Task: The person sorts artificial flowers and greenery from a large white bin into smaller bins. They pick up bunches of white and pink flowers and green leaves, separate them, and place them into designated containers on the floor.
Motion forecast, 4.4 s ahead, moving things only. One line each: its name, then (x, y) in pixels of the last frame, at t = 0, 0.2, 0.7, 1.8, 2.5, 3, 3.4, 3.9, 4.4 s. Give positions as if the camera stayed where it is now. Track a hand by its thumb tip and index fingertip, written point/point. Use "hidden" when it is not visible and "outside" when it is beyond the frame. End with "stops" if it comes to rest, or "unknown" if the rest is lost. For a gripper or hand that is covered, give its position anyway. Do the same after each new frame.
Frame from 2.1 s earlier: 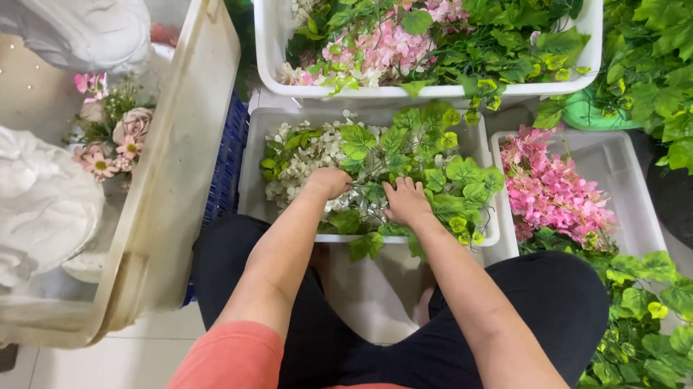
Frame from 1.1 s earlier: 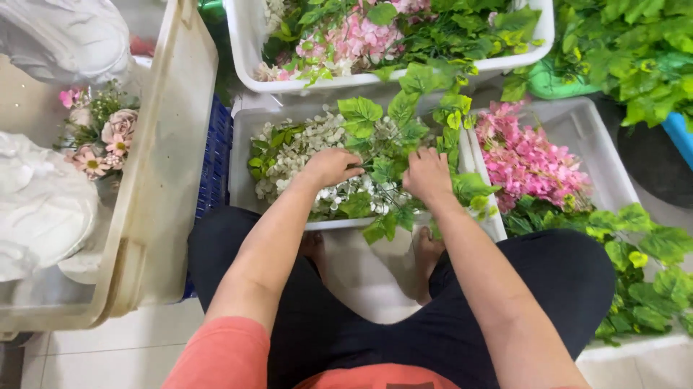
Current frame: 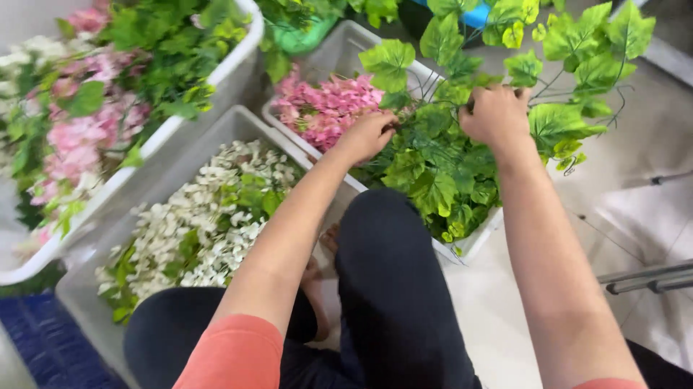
green vine branch with yellow-green tips: (498, 92) (502, 111) (483, 146) (459, 125) stops
green maple-leaf branch: (162, 27) (162, 27) (162, 27) (162, 27) (162, 27) (162, 27) (162, 27) (162, 27) outside
left hand: (390, 131)/(397, 124) (404, 150)/(410, 144) (392, 170)/(395, 169) (292, 142)/(276, 123) (131, 191)/(110, 182) (138, 150)/(118, 139) (151, 135)/(157, 134) (149, 133)/(153, 135) (148, 155)/(153, 150)
right hand: (468, 111)/(476, 107) (477, 140)/(477, 139) (435, 166)/(463, 145) (313, 123)/(322, 100) (172, 160)/(180, 131) (167, 162)/(165, 143) (181, 157)/(170, 136) (150, 110)/(157, 119) (145, 153)/(131, 129)

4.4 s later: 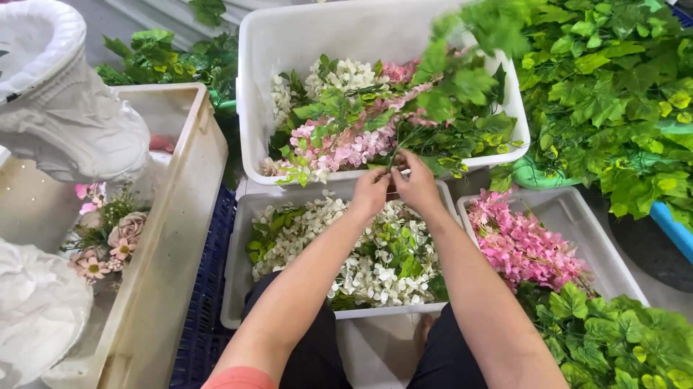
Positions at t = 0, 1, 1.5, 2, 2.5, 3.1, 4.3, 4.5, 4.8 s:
green maple-leaf branch: (460, 70) (388, 55) (332, 73) (402, 79) (382, 83) (356, 77) (403, 72) (403, 71) (392, 69)
pink blossom sprig: (406, 108) (416, 101) (393, 89) (438, 115) (438, 117) (422, 131) (440, 143) stops
left hand: (389, 174)/(389, 171) (398, 174)/(398, 173) (396, 171)/(399, 161) (402, 174)/(398, 165) (387, 160)/(392, 162) (373, 152)/(378, 153) (392, 171)/(397, 181) (393, 169)/(397, 177) (374, 157)/(385, 158)
right hand: (392, 173)/(398, 153) (404, 157)/(397, 151) (392, 162)/(393, 154) (410, 153)/(410, 147) (425, 156)/(446, 136) (437, 154)/(441, 157) (389, 160)/(384, 155) (399, 152)/(392, 154) (393, 154)/(394, 145)

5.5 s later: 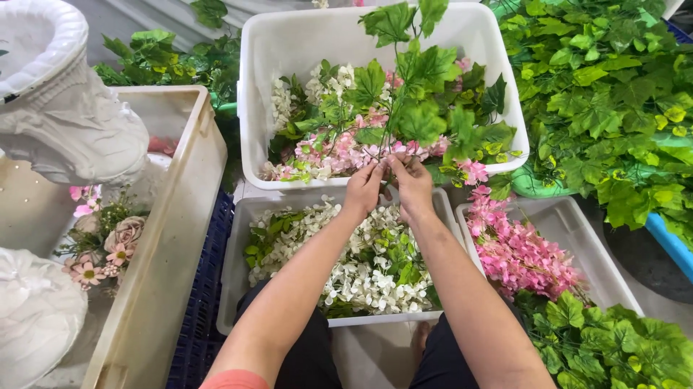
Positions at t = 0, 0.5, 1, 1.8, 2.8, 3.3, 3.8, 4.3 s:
green maple-leaf branch: (412, 86) (405, 98) (408, 113) (392, 98) (369, 94) (369, 89) (363, 88) (376, 96)
left hand: (377, 163)/(386, 172) (373, 158)/(370, 153) (368, 154)/(368, 150) (368, 152)/(369, 148) (374, 158)/(369, 155) (366, 156)/(361, 153) (358, 152)/(357, 146) (359, 148)/(356, 143)
right hand: (393, 158)/(397, 156) (381, 169)/(387, 164) (412, 157)/(414, 157) (393, 159)/(396, 152) (382, 168)/(387, 173) (386, 167)/(386, 176) (399, 162)/(390, 168) (403, 160)/(395, 163)

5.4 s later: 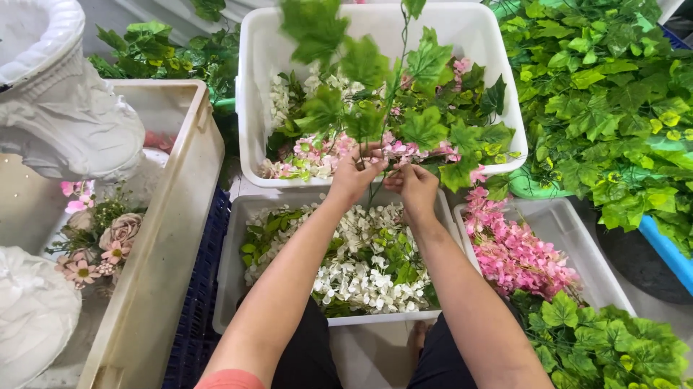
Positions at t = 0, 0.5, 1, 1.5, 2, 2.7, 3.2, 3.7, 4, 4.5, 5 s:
green maple-leaf branch: (381, 89) (375, 100) (388, 108) (396, 90) (406, 95) (398, 88) (408, 94) (423, 98) (424, 101) (402, 90) (405, 98)
left hand: (387, 165)/(381, 146) (371, 158)/(370, 158) (374, 161)/(348, 141) (375, 163)/(375, 151) (386, 174)/(384, 176) (380, 174)/(371, 177) (380, 178)/(371, 175) (378, 182)/(380, 173) (380, 180)/(376, 178) (381, 175)/(368, 149) (382, 185)/(375, 168)
right hand: (404, 164)/(396, 168) (396, 164)/(389, 168) (393, 162)/(389, 165) (400, 161)/(397, 165) (405, 169)/(396, 176) (387, 173)/(388, 175) (383, 173)/(385, 178) (388, 172)/(384, 185) (378, 175)/(380, 176) (395, 167)/(391, 168) (390, 179)/(395, 185)

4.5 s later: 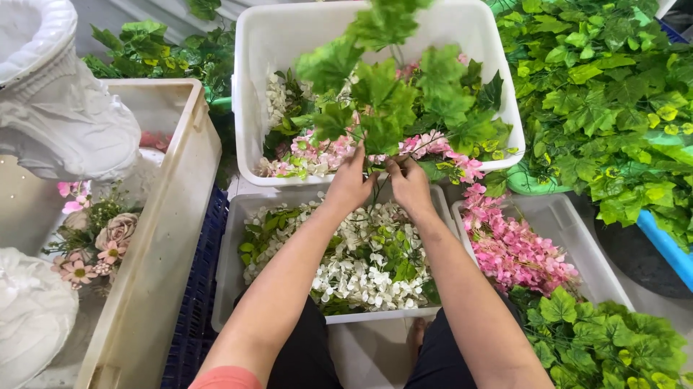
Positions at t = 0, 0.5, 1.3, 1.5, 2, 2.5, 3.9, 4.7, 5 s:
green maple-leaf branch: (395, 86) (399, 95) (368, 96) (390, 96) (393, 96) (386, 99) (378, 98) (362, 107) (376, 110)
left hand: (377, 173)/(363, 147) (378, 183)/(371, 166) (372, 169)/(363, 156) (381, 168)/(386, 155) (374, 169)/(380, 162) (375, 169)/(377, 164) (361, 154)/(362, 152) (371, 164)/(375, 168) (380, 164)/(375, 179)
right hand: (390, 164)/(387, 165) (385, 176)/(391, 182) (401, 165)/(401, 159) (406, 168)/(404, 158) (395, 175)/(389, 159) (393, 170)/(386, 167) (399, 154)/(398, 148) (404, 156)/(402, 148) (405, 157)/(405, 151)

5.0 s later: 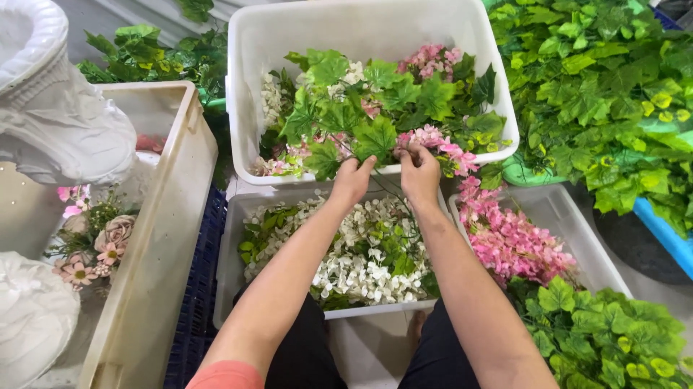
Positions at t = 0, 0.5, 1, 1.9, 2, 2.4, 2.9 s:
green maple-leaf branch: (368, 106) (447, 105) (633, 196) (638, 367) (625, 365) (625, 355) (591, 335)
pink blossom sprig: (435, 140) (429, 144) (423, 148) stops
left hand: (374, 160)/(369, 175) (421, 156)/(412, 157) (558, 214)/(547, 210) (566, 327)/(571, 314) (555, 328)/(560, 314) (555, 337)/(570, 322) (539, 347)/(563, 330)
right hand: (399, 152)/(398, 147) (460, 170)/(458, 166) (585, 250)/(581, 249) (549, 334)/(549, 326) (538, 338)/(533, 333) (580, 358)/(607, 354) (531, 352)/(559, 353)

